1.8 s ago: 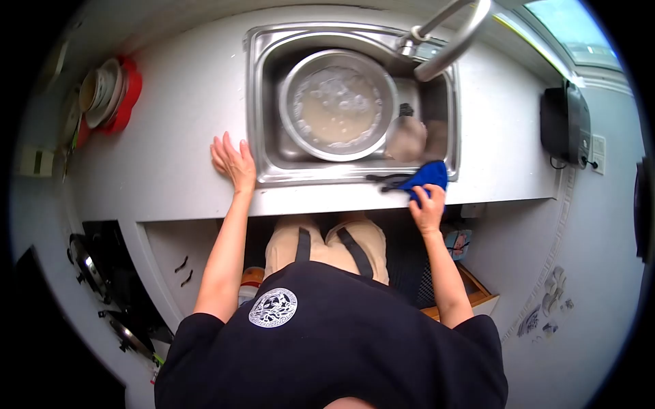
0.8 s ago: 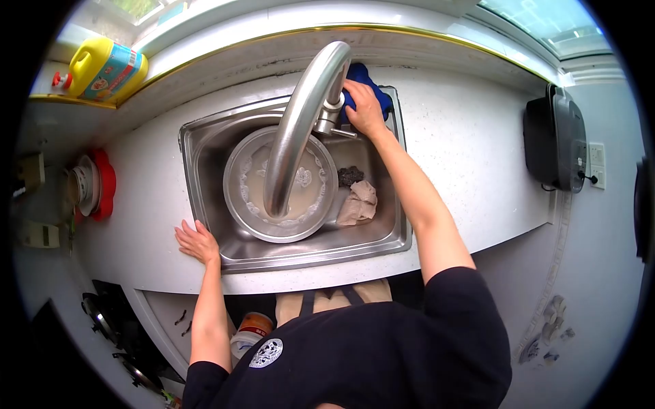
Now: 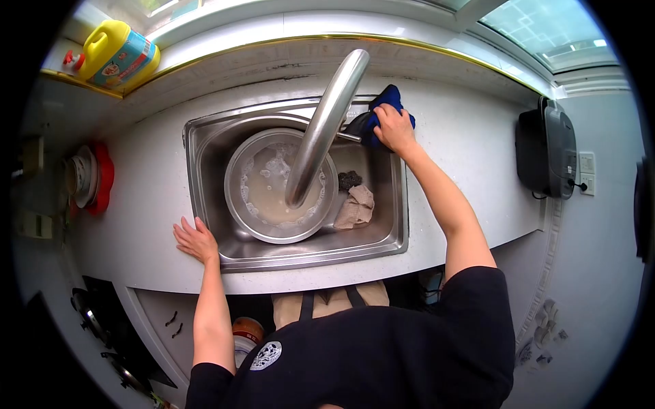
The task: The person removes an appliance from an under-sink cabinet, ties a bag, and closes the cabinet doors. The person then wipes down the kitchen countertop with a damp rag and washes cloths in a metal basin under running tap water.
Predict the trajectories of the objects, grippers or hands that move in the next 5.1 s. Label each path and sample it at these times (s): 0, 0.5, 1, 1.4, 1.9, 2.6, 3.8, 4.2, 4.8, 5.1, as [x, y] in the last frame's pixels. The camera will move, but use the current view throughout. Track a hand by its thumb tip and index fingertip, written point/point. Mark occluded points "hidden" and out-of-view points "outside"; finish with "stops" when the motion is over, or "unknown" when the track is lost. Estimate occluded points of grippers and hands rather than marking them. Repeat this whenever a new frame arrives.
blue and dark gray rag: [385, 116] [394, 215] [213, 260] [191, 144] [297, 131] [280, 148] [280, 182] [273, 169] [301, 212] [278, 181]
beige cloth: [355, 208] [355, 208] [355, 208] [355, 208] [355, 208] [355, 208] [319, 211] [287, 186] [315, 241] [298, 204]
round metal basin: [281, 186] [281, 186] [281, 186] [281, 186] [281, 186] [281, 186] [281, 186] [273, 188] [271, 199] [283, 200]
left hand: [197, 219]/[182, 219] [197, 221]/[181, 220] [176, 231]/[175, 222] [187, 232]/[178, 222] [189, 232]/[177, 223] unknown
right hand: [375, 127]/[375, 113] [382, 224]/[384, 212] [215, 258]/[218, 246] [183, 148]/[183, 129] [299, 134]/[309, 119] [266, 143]/[293, 140] [327, 208]/[330, 203] [282, 182]/[275, 163] [310, 228]/[305, 214] [292, 195]/[293, 185]

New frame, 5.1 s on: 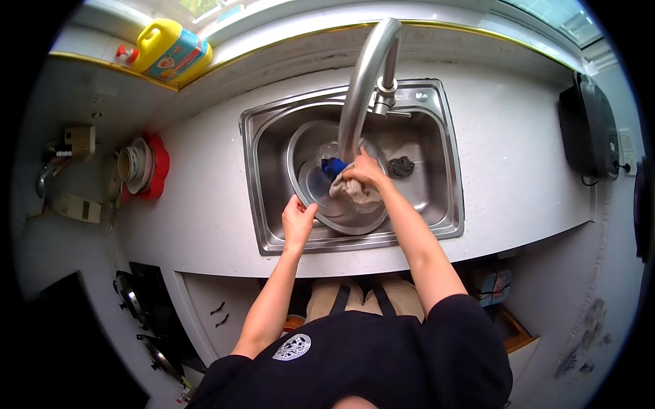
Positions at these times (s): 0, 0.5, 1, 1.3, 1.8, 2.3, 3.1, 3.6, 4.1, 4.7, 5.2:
blue and dark gray rag: [334, 167] [344, 169] [421, 174] [383, 169] [332, 153] [332, 153] [337, 194] [337, 175] [341, 195] [341, 203] [359, 196]
beige cloth: [353, 189] [354, 203] [420, 204] [383, 201] [339, 186] [328, 167] [337, 184] [343, 197] [305, 195] [350, 182] [339, 183]
round metal basin: [338, 178] [332, 179] [295, 178] [320, 181] [342, 179] [343, 172] stops
left hand: [314, 204]/[310, 205] [310, 183]/[302, 199] [296, 189]/[291, 208] [284, 189]/[276, 210] [300, 201]/[300, 203] [335, 182]/[333, 175] [329, 177]/[339, 183] [329, 183]/[334, 190] [314, 196]/[318, 189] [342, 189]/[356, 179] [328, 175]/[340, 161]
right hand: [347, 177]/[348, 167] [364, 186]/[356, 177] [431, 193]/[430, 189] [393, 192]/[396, 179] [389, 140]/[401, 133] [339, 160]/[342, 160] [310, 204]/[320, 208] [358, 173]/[365, 182] [376, 214]/[379, 211] [354, 184]/[351, 166] [351, 170]/[347, 160]

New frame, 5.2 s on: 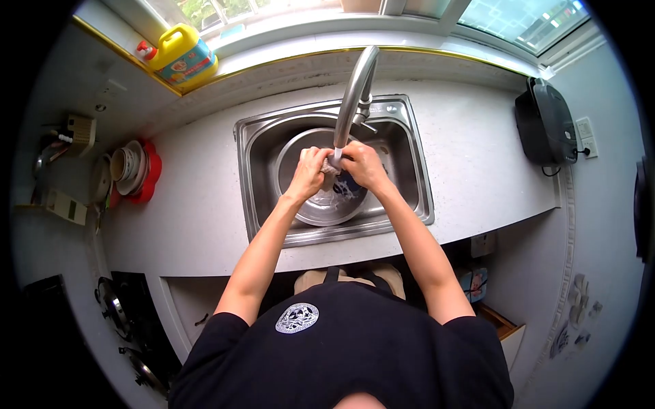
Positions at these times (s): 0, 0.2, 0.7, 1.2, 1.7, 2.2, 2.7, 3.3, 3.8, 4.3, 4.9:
blue and dark gray rag: [346, 182] [333, 178] [355, 176] [343, 160] [351, 159] [341, 156] [339, 159] [323, 180] [336, 189] [329, 187] [341, 196]
beige cloth: [329, 174] [315, 186] [339, 181] [325, 178] [361, 180] [356, 175] [345, 175] [344, 172] [343, 171] hidden hidden
left hand: [319, 167]/[329, 155] [308, 166]/[317, 153] [344, 153]/[345, 142] [326, 148]/[329, 138] [341, 150]/[344, 145] [322, 148]/[327, 141] [320, 156]/[325, 149] [294, 181]/[314, 184] [327, 179]/[335, 179] [323, 181]/[332, 177] [334, 190]/[335, 184]
right hand: [340, 161]/[336, 153] [327, 156]/[323, 149] [354, 155]/[348, 139] [349, 141]/[347, 123] [370, 145]/[370, 140] [370, 127]/[369, 139] [374, 133]/[369, 128] [331, 177]/[329, 166] [339, 195]/[343, 182] [321, 190]/[329, 176] [327, 181]/[323, 181]

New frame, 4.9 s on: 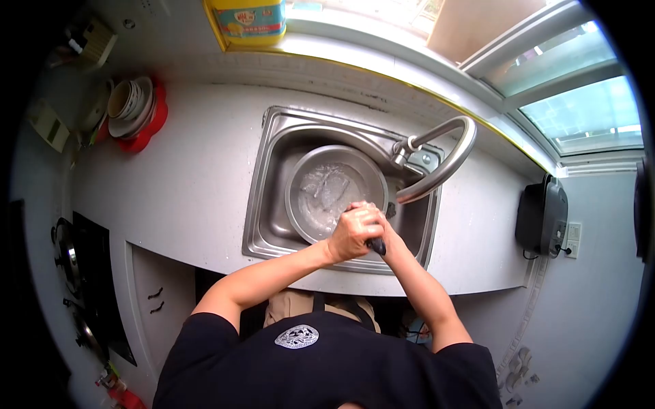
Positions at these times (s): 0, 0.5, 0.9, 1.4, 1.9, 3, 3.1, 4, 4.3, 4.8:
blue and dark gray rag: [375, 242] [359, 232] [359, 225] [368, 237] [354, 245] [367, 233] [361, 230] [379, 239] [413, 252] [394, 255]
beige cloth: hidden hidden hidden hidden [376, 235] hidden hidden [388, 243] [423, 260] [403, 251]
round metal basin: [336, 195] [336, 195] [336, 195] [336, 195] [336, 195] [336, 195] [336, 195] [336, 195] [337, 199] [342, 211]
left hand: [377, 240]/[383, 236] [381, 264]/[380, 259] [388, 246]/[384, 245] [362, 255]/[369, 238] [350, 219]/[371, 230] [390, 268]/[388, 265] [389, 262]/[386, 259] [323, 225]/[315, 204] [297, 209]/[293, 215] [308, 204]/[300, 203]
right hand: [355, 214]/[350, 212] [341, 230]/[336, 232] [345, 218]/[344, 216] [371, 217]/[372, 213] [340, 264]/[344, 259] [344, 225]/[335, 228] [340, 225]/[333, 227] [403, 225]/[400, 223] [446, 243]/[441, 240] [410, 224]/[405, 224]

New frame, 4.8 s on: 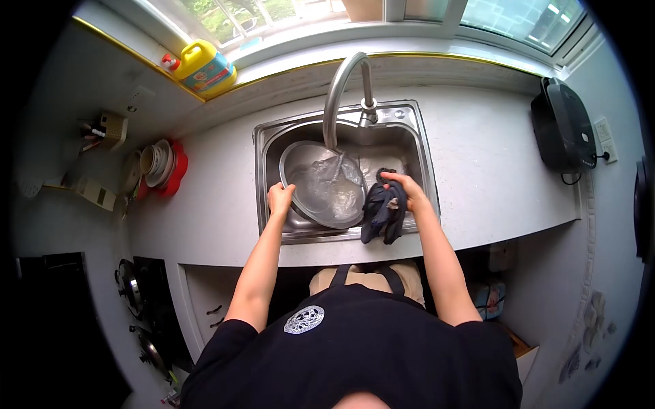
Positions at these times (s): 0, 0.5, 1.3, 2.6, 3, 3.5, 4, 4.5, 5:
blue and dark gray rag: [384, 210] [348, 189] [403, 201] [396, 211] [326, 199] [311, 172] [327, 111] [366, 91] [371, 93]
beige cloth: [393, 203] [353, 178] [424, 196] [376, 206] [339, 204] [266, 201] [166, 160] [287, 146] [256, 157]
round metal basin: [323, 184] [326, 183] [287, 171] [374, 178] stops
small light gray cloth: [327, 170] [342, 160] [388, 169] [394, 169] stops
left hand: [292, 186]/[289, 189] [298, 194]/[294, 198] [288, 162]/[283, 177] [335, 203]/[329, 196] [288, 191]/[289, 181] [228, 169]/[229, 161] [192, 121]/[188, 105] [257, 120]/[256, 97] [220, 142]/[222, 97]
right hand: [388, 175]/[384, 177] [348, 163]/[349, 168] [415, 164]/[390, 166] [407, 185]/[395, 184] [316, 209]/[324, 179] [324, 161]/[330, 145] [434, 75]/[440, 45] [375, 124]/[374, 101] [288, 190]/[294, 156]

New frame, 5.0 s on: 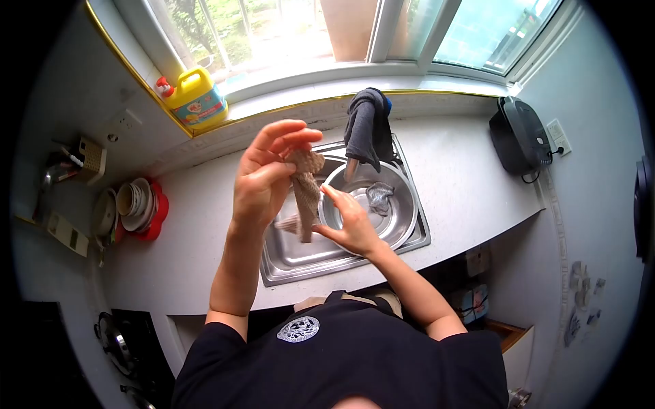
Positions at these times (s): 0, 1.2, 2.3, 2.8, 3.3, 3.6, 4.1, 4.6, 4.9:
beige cloth: [304, 189] [353, 111] stops
left hand: [289, 171]/[299, 124] [281, 256]/[278, 246] [309, 389]/[306, 387] [300, 392]/[297, 389] [304, 394]/[303, 391] [304, 392]/[302, 389] [300, 388]/[298, 385] [286, 382]/[284, 379] [260, 356]/[258, 352]
right hand: [324, 221]/[329, 189] [393, 225]/[390, 219] [337, 283]/[341, 258] [332, 281]/[344, 254] [326, 283]/[340, 261] stops

